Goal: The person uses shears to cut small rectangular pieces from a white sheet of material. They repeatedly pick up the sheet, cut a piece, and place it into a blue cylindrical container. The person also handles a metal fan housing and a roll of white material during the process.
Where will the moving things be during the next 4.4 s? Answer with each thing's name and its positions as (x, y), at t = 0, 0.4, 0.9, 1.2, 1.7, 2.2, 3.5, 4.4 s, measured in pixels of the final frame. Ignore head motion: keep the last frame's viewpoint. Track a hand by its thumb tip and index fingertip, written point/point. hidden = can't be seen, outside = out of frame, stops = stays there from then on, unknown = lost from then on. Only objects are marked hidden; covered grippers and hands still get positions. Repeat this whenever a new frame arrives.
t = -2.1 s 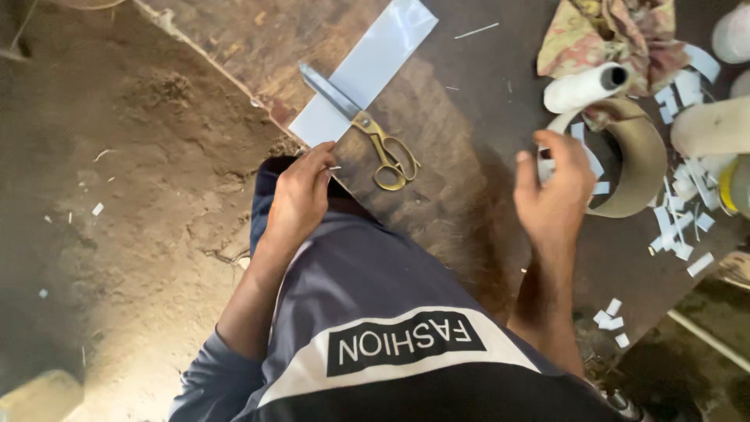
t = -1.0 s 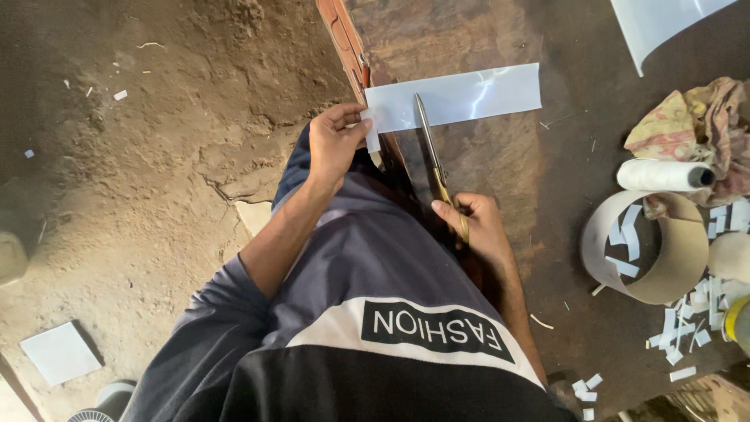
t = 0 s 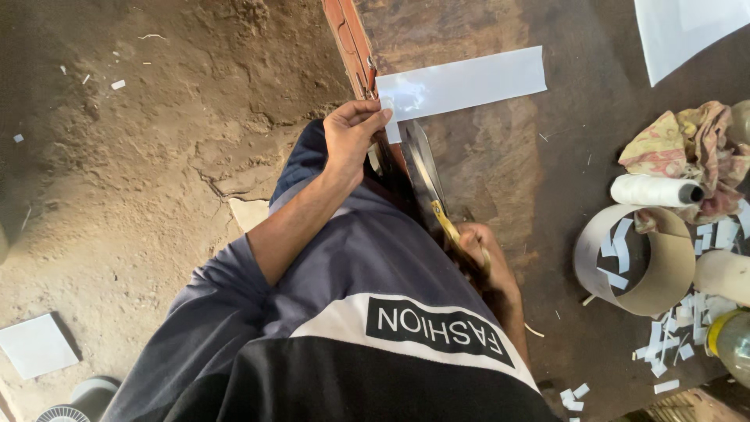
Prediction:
brass-handled shears: (437, 207) (418, 181) (413, 176) (414, 177) (412, 180) (413, 181) (445, 158) (471, 123)
long white plastic strip: (462, 84) (462, 84) (466, 93) (467, 94) (465, 94) (466, 99) (484, 98) (484, 98)
small white template piece: (390, 122) (392, 122) (398, 131) (400, 134) (398, 133) (394, 119) (401, 129) (441, 177)
small white cut piece: hidden hidden hidden hidden hidden hidden (399, 110) (457, 181)
left hand: (386, 112)/(382, 107) (386, 109)/(382, 109) (392, 118)/(389, 117) (394, 121)/(391, 120) (392, 120)/(389, 120) (390, 106)/(384, 96) (400, 112)/(396, 103) (445, 170)/(449, 156)
right hand: (471, 238)/(451, 251) (444, 204)/(428, 226) (430, 198)/(421, 222) (416, 202)/(421, 222) (407, 207)/(418, 222) (409, 210)/(420, 226) (436, 198)/(445, 199) (490, 181)/(484, 174)

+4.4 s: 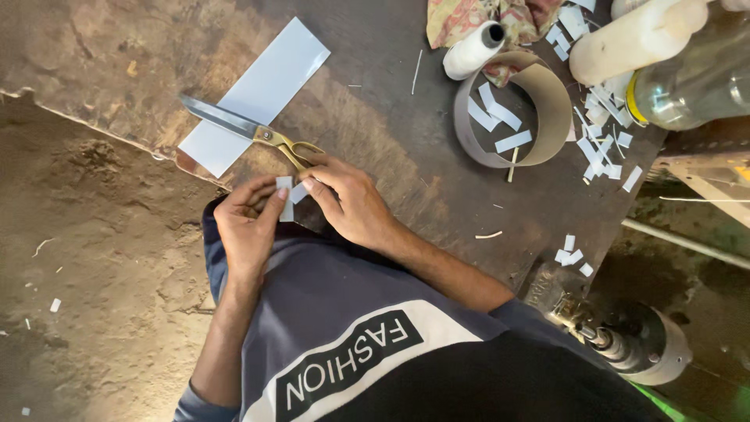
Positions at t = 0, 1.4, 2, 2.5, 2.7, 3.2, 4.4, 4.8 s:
brass-handled shears: (267, 136) (240, 130) (281, 196) (283, 202) (304, 210) (287, 211) (280, 209) (280, 206)
long white plastic strip: (254, 97) (220, 104) (223, 121) (229, 126) (227, 124) (231, 119) (237, 116) (242, 121)
small white template piece: (285, 199) (227, 205) (214, 215) (214, 199) (211, 195) (212, 191) (221, 191) (204, 184)
small white cut piece: (300, 191) (511, 103) stops
left hand: (282, 191)/(275, 176) (228, 206)/(219, 197) (198, 202)/(192, 198) (202, 193)/(195, 190) (198, 190)/(191, 188) (197, 187)/(193, 188) (205, 188)/(204, 188) (188, 180)/(184, 179)
right hand: (308, 182)/(305, 176) (269, 171)/(262, 152) (287, 225)/(314, 233) (293, 228)/(312, 238) (323, 234)/(334, 247) (304, 227)/(318, 242) (283, 245)/(304, 247) (287, 243)/(308, 246)

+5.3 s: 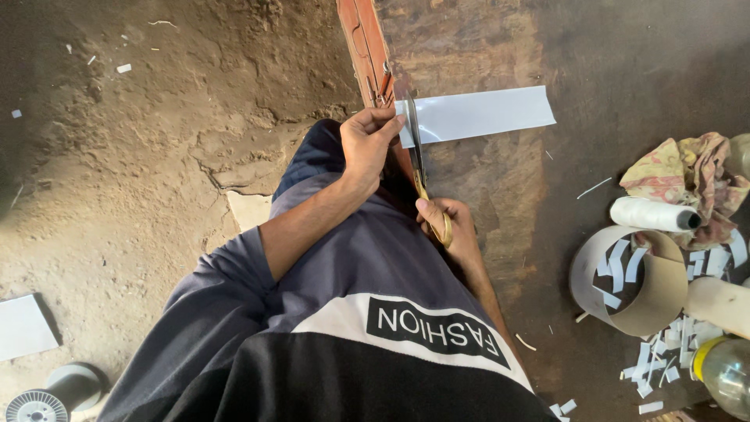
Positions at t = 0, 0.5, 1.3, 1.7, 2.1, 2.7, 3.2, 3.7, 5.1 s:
brass-handled shears: (418, 177) (418, 179) (447, 170) (454, 151) (454, 151) (455, 147) (466, 177) (440, 187) (424, 188)
small white template piece: (404, 127) (405, 128) (410, 137) (449, 197) (435, 178) (407, 185) (401, 174) (402, 141) (416, 138)
small white cut piece: hidden hidden (408, 117) (440, 183) (653, 257) (646, 267) stops
left hand: (401, 117)/(398, 114) (401, 117)/(399, 116) (409, 123)/(405, 118) (447, 185)/(453, 164) (438, 168)/(442, 155) (411, 171)/(415, 166) (404, 161)/(408, 154) (398, 134)/(392, 123) (411, 129)/(408, 124)
right hand: (421, 203)/(421, 223) (412, 210)/(422, 226) (436, 205)/(445, 211) (475, 185)/(477, 168) (686, 264)/(710, 258) (466, 209)/(475, 186) (471, 207)/(473, 226) (444, 216)/(446, 235) (444, 209)/(430, 232)

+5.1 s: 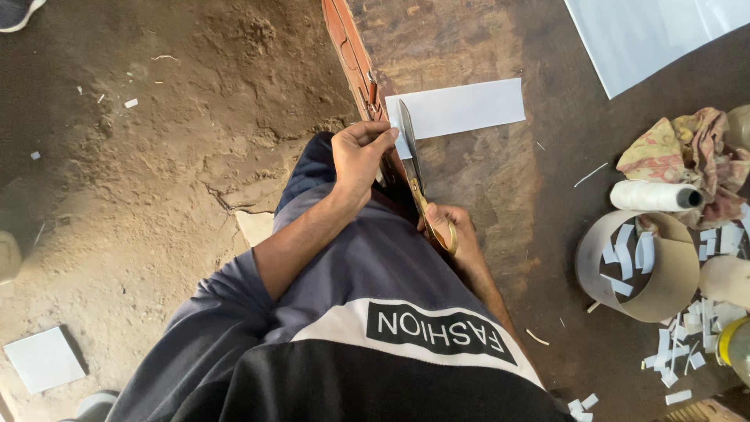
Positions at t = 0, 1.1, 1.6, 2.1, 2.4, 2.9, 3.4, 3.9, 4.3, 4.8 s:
brass-handled shears: (416, 189) (414, 188) (413, 189) (412, 181) (411, 181) (412, 183) (446, 154) (466, 162) (459, 161) (459, 149)
long white plastic strip: (455, 109) (452, 107) (452, 114) (458, 118) (459, 118) (462, 118) (462, 118) (462, 118) (467, 119) (477, 112)
small white template piece: (401, 140) (397, 139) (393, 127) (395, 131) (395, 132) (396, 133) (413, 166) (425, 179) (417, 173) (413, 170)
small white cut piece: hidden hidden hidden hidden hidden (398, 117) (414, 153) (635, 232) (633, 260) (633, 260)
left hand: (394, 131)/(392, 127) (392, 130)/(390, 126) (387, 116)/(384, 109) (389, 122)/(387, 116) (389, 122)/(387, 116) (391, 124)/(389, 117) (411, 153)/(411, 136) (426, 170)/(429, 155) (410, 170)/(415, 164) (403, 166)/(408, 164)
right hand: (434, 207)/(423, 231) (410, 217)/(416, 230) (409, 221)/(415, 232) (415, 205)/(417, 225) (408, 209)/(417, 228) (405, 214)/(413, 228) (443, 197)/(455, 175) (678, 237)/(705, 229) (494, 208)/(498, 186) (466, 195)/(471, 172)

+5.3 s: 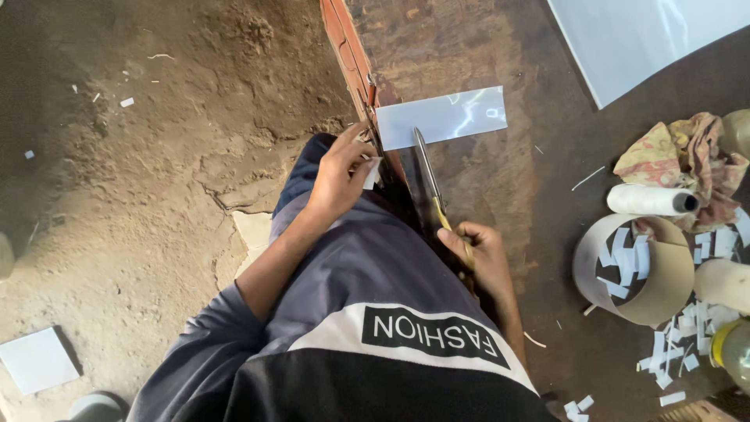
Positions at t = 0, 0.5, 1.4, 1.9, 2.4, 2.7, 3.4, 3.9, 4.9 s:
brass-handled shears: (437, 205) (430, 207) (424, 214) (417, 198) (416, 199) (418, 199) (415, 193) (418, 194) (457, 185)
long white plastic strip: (442, 118) (441, 122) (447, 117) (451, 115) (450, 117) (450, 116) (452, 133) (451, 134) (465, 125)
small white template piece: (371, 173) (389, 154) (397, 149) (400, 151) (401, 154) (402, 152) (398, 143) (399, 144) (412, 148)
left hand: (374, 163)/(372, 156) (387, 144)/(382, 137) (392, 137)/(387, 133) (395, 140)/(392, 140) (395, 141)/(392, 140) (396, 140)/(393, 138) (393, 134)/(389, 129) (395, 136)/(392, 131) (405, 132)/(406, 135)
right hand: (443, 233)/(451, 248) (430, 235)/(435, 248) (448, 233)/(436, 246) (432, 216)/(425, 240) (414, 227)/(423, 243) (413, 227)/(426, 244) (419, 216)/(422, 238) (409, 223)/(421, 239) (448, 214)/(455, 238)

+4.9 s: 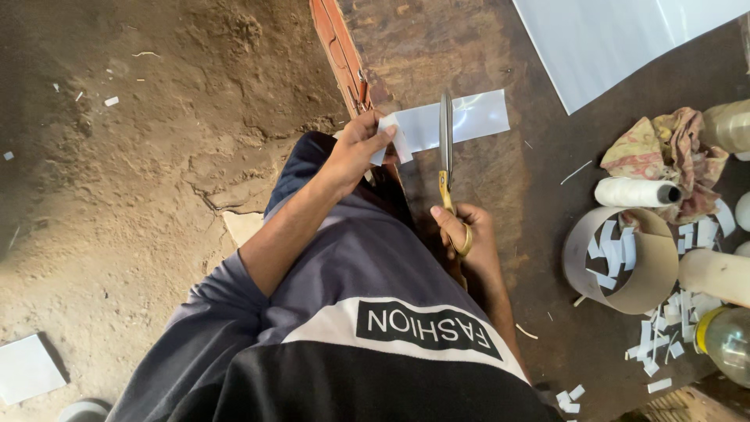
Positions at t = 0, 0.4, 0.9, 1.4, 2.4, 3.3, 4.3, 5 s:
brass-handled shears: (444, 181) (433, 191) (413, 195) (410, 194) (410, 194) (410, 200) (406, 188) (405, 189)
long white plastic strip: (451, 121) (447, 117) (425, 109) (425, 109) (421, 102) (428, 101) (433, 106) (432, 109)
small white template piece: (400, 143) (393, 153) (358, 144) (367, 133) (377, 139) (384, 132) (390, 141) (391, 139)
small white cut piece: (381, 145) (361, 142) (339, 137) (346, 129) (347, 130) (354, 122) (360, 131) (362, 130)
left hand: (392, 128)/(394, 131) (397, 144)/(393, 134) (359, 135)/(358, 134) (363, 124)/(364, 119) (376, 131)/(369, 129) (380, 123)/(373, 121) (386, 130)/(381, 129) (385, 127)/(381, 126)
right hand: (436, 209)/(443, 232) (430, 217)/(435, 237) (414, 220)/(415, 238) (412, 219)/(412, 236) (412, 221)/(410, 236) (435, 223)/(423, 243) (408, 211)/(411, 230) (399, 221)/(404, 230)

